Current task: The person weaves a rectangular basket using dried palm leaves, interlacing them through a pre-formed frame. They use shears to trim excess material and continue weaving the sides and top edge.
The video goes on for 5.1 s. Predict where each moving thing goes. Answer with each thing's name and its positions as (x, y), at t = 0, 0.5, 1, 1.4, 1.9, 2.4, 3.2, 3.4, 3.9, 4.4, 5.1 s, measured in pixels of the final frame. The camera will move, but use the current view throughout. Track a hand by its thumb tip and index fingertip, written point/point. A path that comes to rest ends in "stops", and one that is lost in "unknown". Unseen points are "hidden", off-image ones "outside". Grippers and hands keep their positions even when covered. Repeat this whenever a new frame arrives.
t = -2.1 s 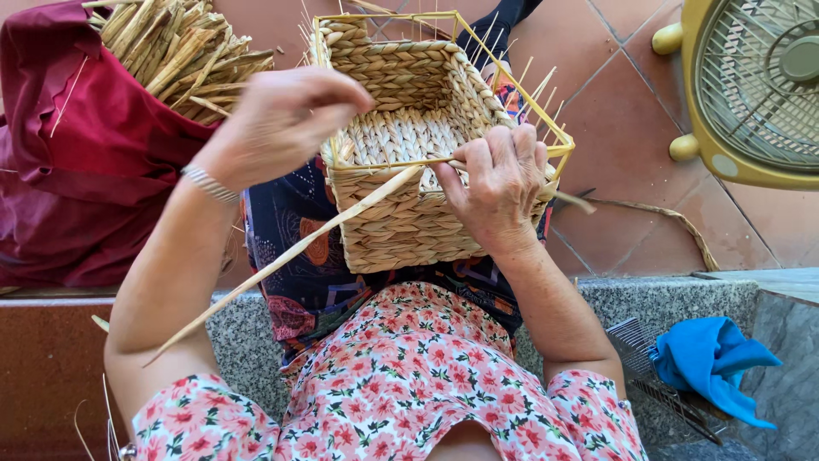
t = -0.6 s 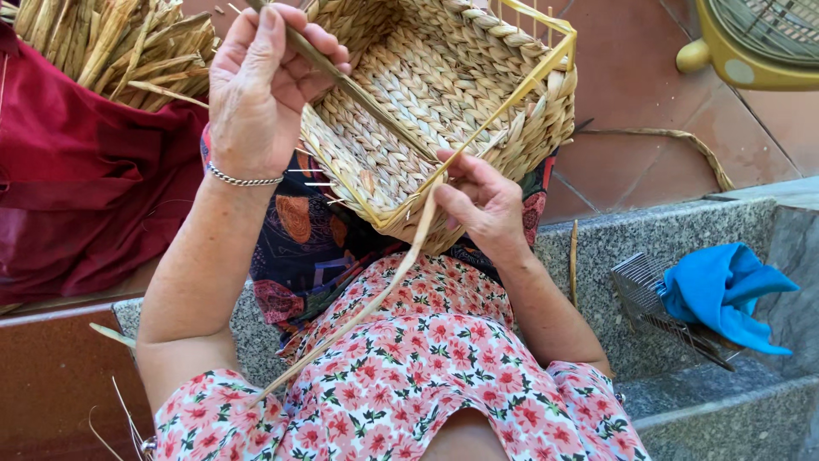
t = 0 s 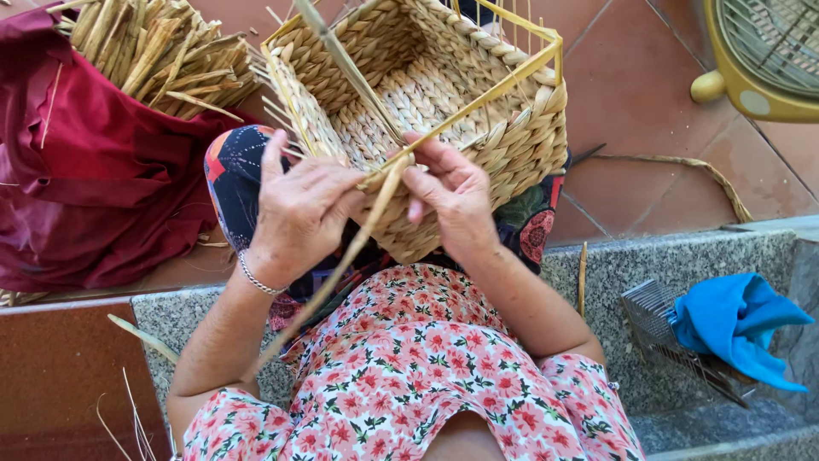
woven rectangular basket: (416, 122) (395, 112) (415, 135) (392, 135) (388, 133) (391, 118) (336, 130) (330, 127) (316, 126) (318, 129) (324, 128)
black-handled shears: (581, 156) (581, 156) (581, 156) (581, 156) (581, 156) (560, 162) (439, 212) (164, 280) (117, 248) (61, 260) (295, 157)
long pale dried leaf strand: (335, 275) (248, 239) (248, 239) (248, 239) (248, 239) (248, 239) (291, 205) (292, 204) (292, 200) (295, 197) (294, 206)
greenish dried leaf strand: (352, 74) (331, 56) (337, 70) (335, 71) (343, 81) (349, 89) stops
left hand: (359, 192)/(359, 178) (277, 153)/(288, 117) (352, 102)/(341, 97) (346, 97)/(349, 89) (318, 89)/(325, 86) (281, 158)/(277, 139) (296, 217)/(284, 205) (297, 217)/(283, 204) stops
right hand: (409, 175)/(406, 138) (382, 185)/(373, 127) (387, 195)/(400, 126) (519, 221)/(514, 210) (533, 209)/(535, 208) (530, 173)/(531, 179) (519, 177)/(550, 124) (426, 220)/(427, 148) (407, 195)/(378, 114) (392, 195)/(360, 117) (439, 133)/(455, 69)

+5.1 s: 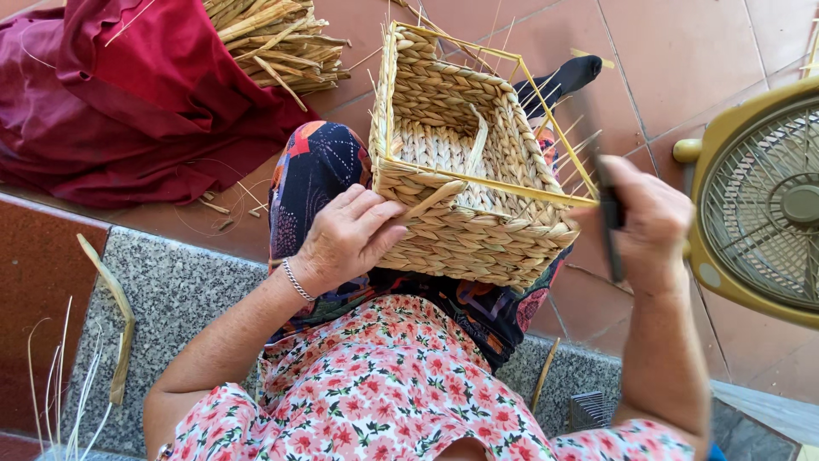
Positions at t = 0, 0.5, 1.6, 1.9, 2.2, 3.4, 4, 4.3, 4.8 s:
woven rectangular basket: (473, 160) (485, 165) (487, 155) (495, 161) (495, 161) (504, 175) (511, 182) (516, 174) (517, 189)
black-handled shears: (604, 192) (573, 269) hidden hidden hidden hidden hidden hidden hidden
long pale dried leaf strand: (416, 210) (398, 229) (384, 225) (375, 233) (380, 238) (397, 242) (397, 242) (397, 242) (656, 280)
greenish dried leaf strand: (477, 141) (477, 141) (477, 141) (511, 169) (501, 160) (516, 131) (475, 104) (472, 102) (465, 124)
left hand: (400, 225)/(397, 205) (410, 189)/(436, 158) (406, 181)/(424, 162) (422, 173)/(426, 164) (431, 177)/(447, 169) (488, 166)/(459, 160) (491, 141)/(492, 129) (504, 136)/(505, 126) (460, 26)/(474, 41)
right hand: (569, 210)/(601, 169) (556, 267)/(570, 269) (434, 202)/(437, 176) (439, 196)/(443, 173) (453, 210)/(455, 191) (472, 228)/(497, 198) (469, 227)/(492, 207) (489, 231)/(496, 211) (564, 248)/(546, 237)

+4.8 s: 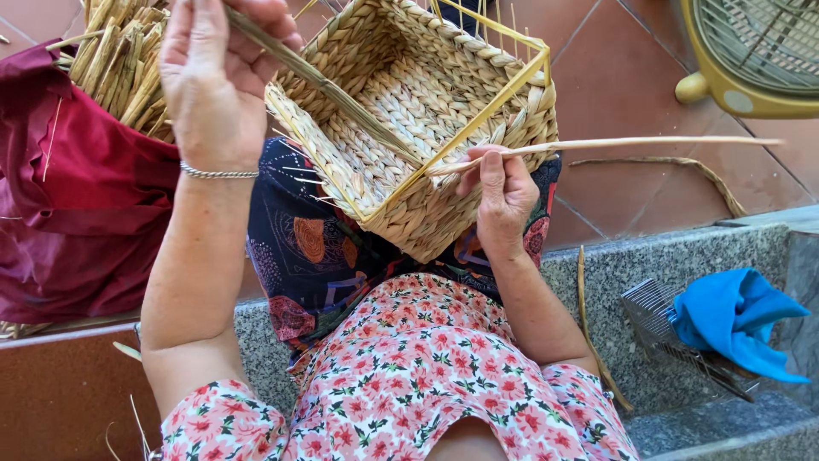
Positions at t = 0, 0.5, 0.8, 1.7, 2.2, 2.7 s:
long pale dried leaf strand: (601, 142) (567, 199) (567, 212) (467, 309) stops
greenish dried leaf strand: (326, 87) (395, 147) (403, 166) (612, 160) (558, 151) (473, 146)
left hand: (209, 4)/(237, 8) (373, 142)/(381, 132) (394, 171)/(405, 158) (486, 96)/(512, 61) (434, 157)/(451, 155) (398, 155)/(416, 149)
right hand: (495, 157)/(475, 154) (422, 189)/(437, 168) (417, 193)/(429, 171) (453, 176)/(446, 174) (433, 167)/(439, 177) (427, 196)/(435, 174)

